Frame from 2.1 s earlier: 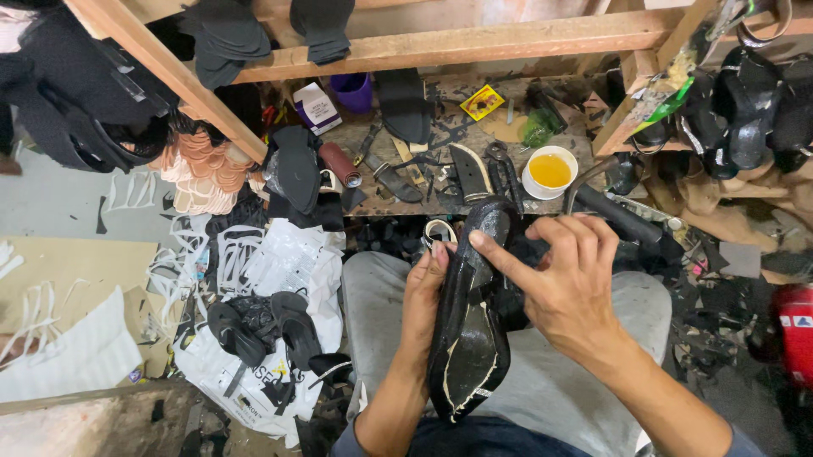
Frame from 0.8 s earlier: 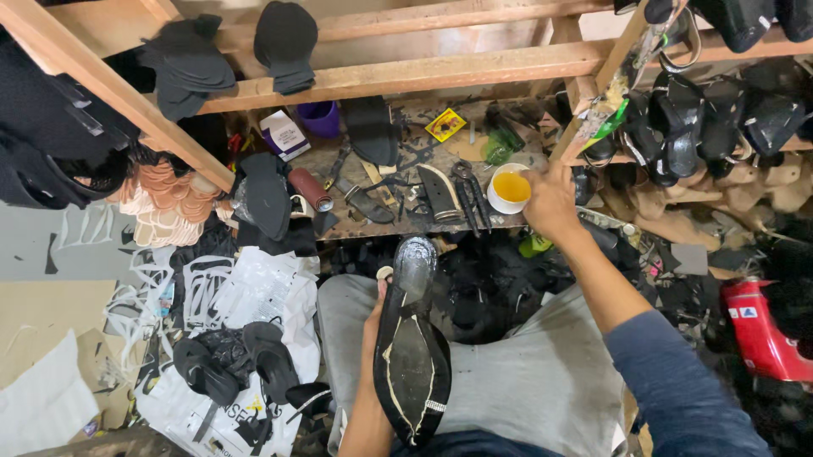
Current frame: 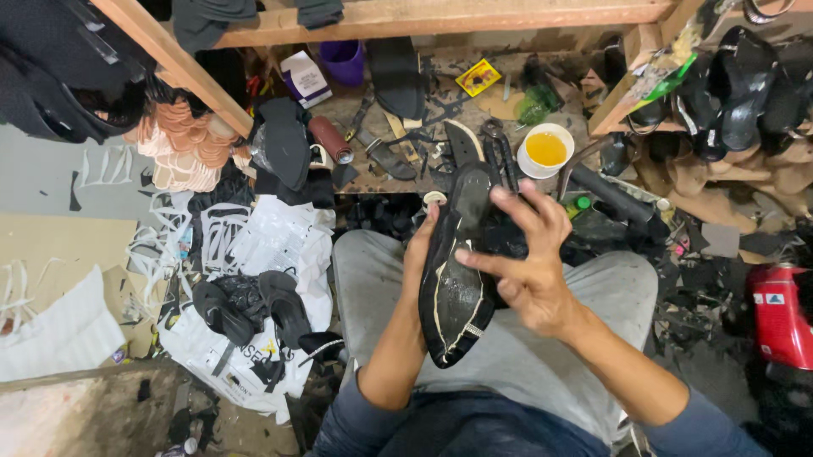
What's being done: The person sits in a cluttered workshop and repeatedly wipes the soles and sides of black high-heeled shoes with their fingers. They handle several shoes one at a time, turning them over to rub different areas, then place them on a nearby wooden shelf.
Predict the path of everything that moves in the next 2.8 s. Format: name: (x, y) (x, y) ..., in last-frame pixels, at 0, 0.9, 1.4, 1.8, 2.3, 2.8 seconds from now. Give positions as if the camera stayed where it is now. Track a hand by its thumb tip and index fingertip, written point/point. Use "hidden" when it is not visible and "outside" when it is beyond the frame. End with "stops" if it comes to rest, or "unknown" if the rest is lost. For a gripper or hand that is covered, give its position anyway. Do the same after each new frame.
black pointed slingback shoe with rhinestone trim: (459, 267) (450, 267) (461, 193) (455, 257) (567, 282) outside
left hand: (428, 205)/(457, 210) (425, 204)/(458, 210) (438, 203)/(443, 202) (411, 194)/(432, 198) (529, 187)/(564, 189) (793, 72)/outside
right hand: (496, 292)/(459, 266) (484, 240)/(458, 216) (582, 239)/(593, 201) (616, 293)/(645, 262) (712, 366)/(763, 336) outside

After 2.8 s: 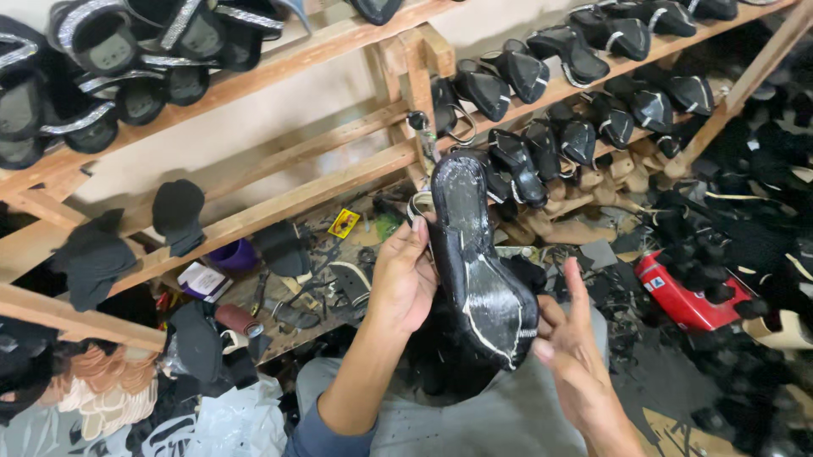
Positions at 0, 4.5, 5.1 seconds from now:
black pointed slingback shoe with rhinestone trim: (478, 264) outside hidden
left hand: (419, 224)/(438, 221) (294, 290)/(297, 274) (165, 246)/(143, 221)
right hand: (540, 343)/(569, 258) (478, 180)/(511, 121) (464, 328)/(463, 280)

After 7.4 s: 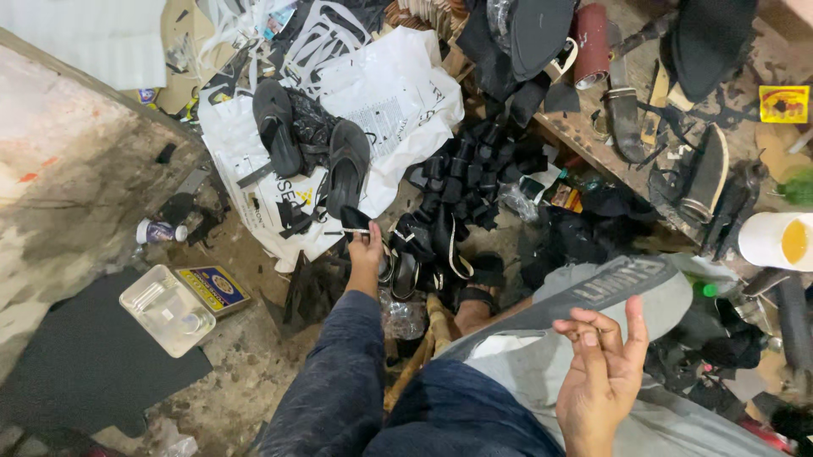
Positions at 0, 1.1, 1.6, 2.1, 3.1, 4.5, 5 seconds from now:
black pointed slingback shoe with rhinestone trim: (358, 228) outside outside (782, 456) (664, 395) outside outside
left hand: (350, 218)/(363, 210) (761, 456)/(774, 427) (751, 408)/(753, 403) (751, 393)/(749, 363) (650, 348)/(651, 353) outside outside
right hand: (590, 336)/(635, 298) outside outside outside outside outside outside

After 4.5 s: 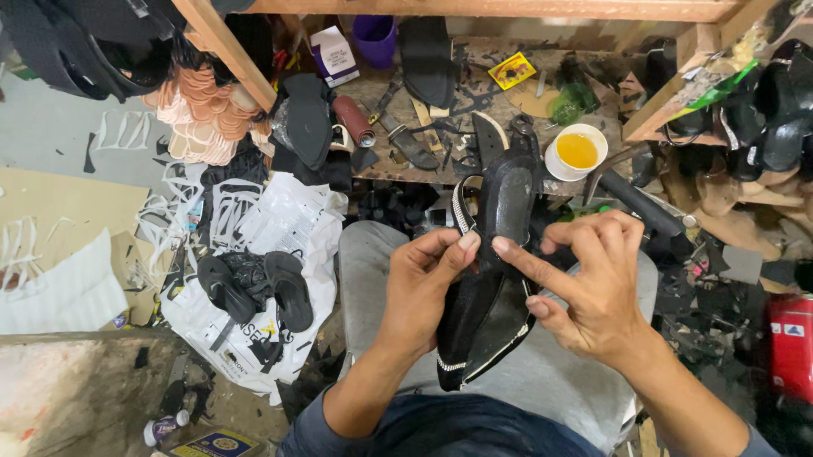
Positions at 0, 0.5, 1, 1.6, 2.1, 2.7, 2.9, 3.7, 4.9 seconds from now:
black pointed slingback shoe with rhinestone trim: (490, 270) (493, 272) (488, 269) (486, 267) (487, 267) (488, 272) (493, 276) (460, 228) (482, 274)
left hand: (467, 241)/(478, 253) (472, 243)/(480, 255) (469, 243)/(479, 250) (464, 240)/(474, 245) (467, 238)/(475, 250) (476, 248)/(484, 256) (477, 251)/(485, 261) (434, 198)/(443, 204) (456, 235)/(469, 240)
right hand: (524, 306)/(501, 245) (524, 309)/(505, 249) (522, 309)/(502, 259) (517, 309)/(502, 265) (519, 310)/(505, 272) (522, 305)/(506, 270) (544, 297)/(524, 265) (514, 272)/(506, 231) (546, 221)/(508, 195)

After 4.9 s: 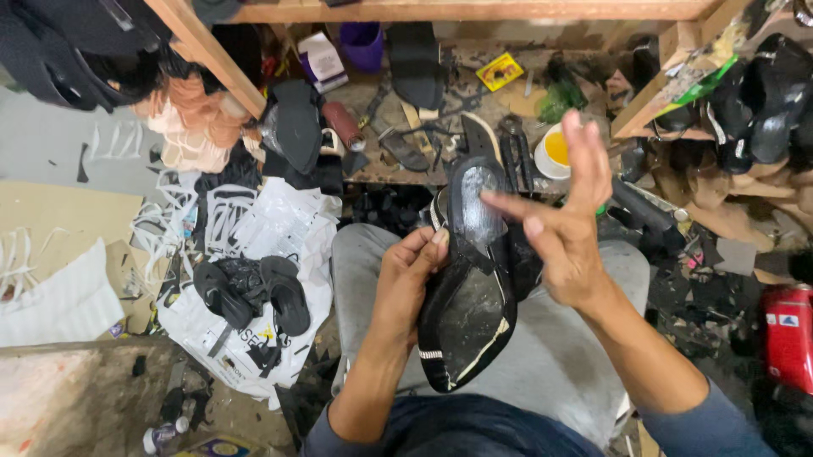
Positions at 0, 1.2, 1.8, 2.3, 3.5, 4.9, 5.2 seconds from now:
black pointed slingback shoe with rhinestone trim: (469, 274) (438, 236) (431, 210) (410, 182) (448, 217) (491, 264) (505, 276)
left hand: (443, 236)/(456, 242) (404, 210)/(411, 219) (395, 235)/(434, 171) (411, 244)/(397, 171) (404, 245)/(444, 200) (437, 271)/(471, 216) (452, 282)/(490, 226)
right hand: (527, 221)/(490, 196) (603, 211)/(516, 204) (473, 273)/(542, 205) (488, 276)/(459, 227) (524, 273)/(466, 264) (553, 130)/(529, 89) (532, 168)/(488, 131)

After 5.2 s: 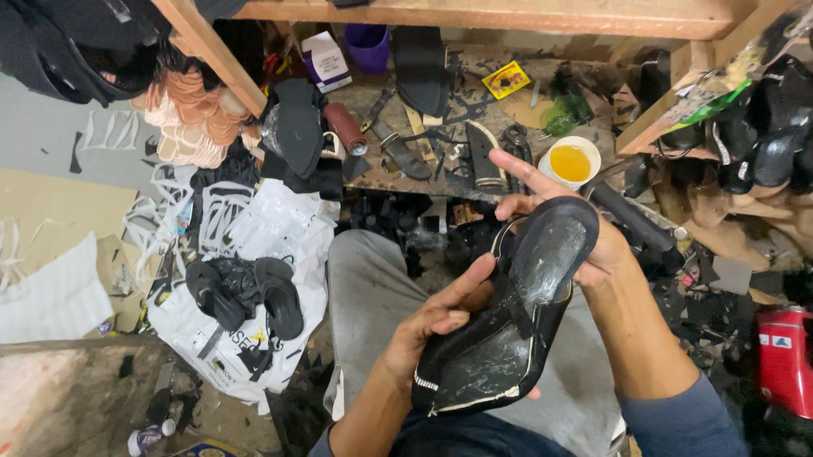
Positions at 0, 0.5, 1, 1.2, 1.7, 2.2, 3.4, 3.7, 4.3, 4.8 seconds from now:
black pointed slingback shoe with rhinestone trim: (511, 311) (503, 306) (485, 299) (481, 297) (497, 290) (500, 303) (497, 315) (501, 316) (495, 311) (485, 302)
left hand: (456, 318)/(497, 256) (458, 319)/(495, 262) (445, 312)/(476, 256) (444, 308)/(469, 248) (457, 302)/(483, 237) (457, 317)/(484, 254) (462, 332)/(487, 265) (462, 331)/(489, 266) (458, 322)/(487, 261) (446, 312)/(474, 249)
right hand: (543, 201)/(497, 156) (547, 185)/(529, 154) (591, 184)/(573, 152) (593, 180)/(576, 169) (599, 316)/(525, 252) (543, 320)/(518, 260) (545, 335)/(519, 295) (543, 336)/(517, 299) (539, 312)/(521, 276) (526, 307)/(500, 273)

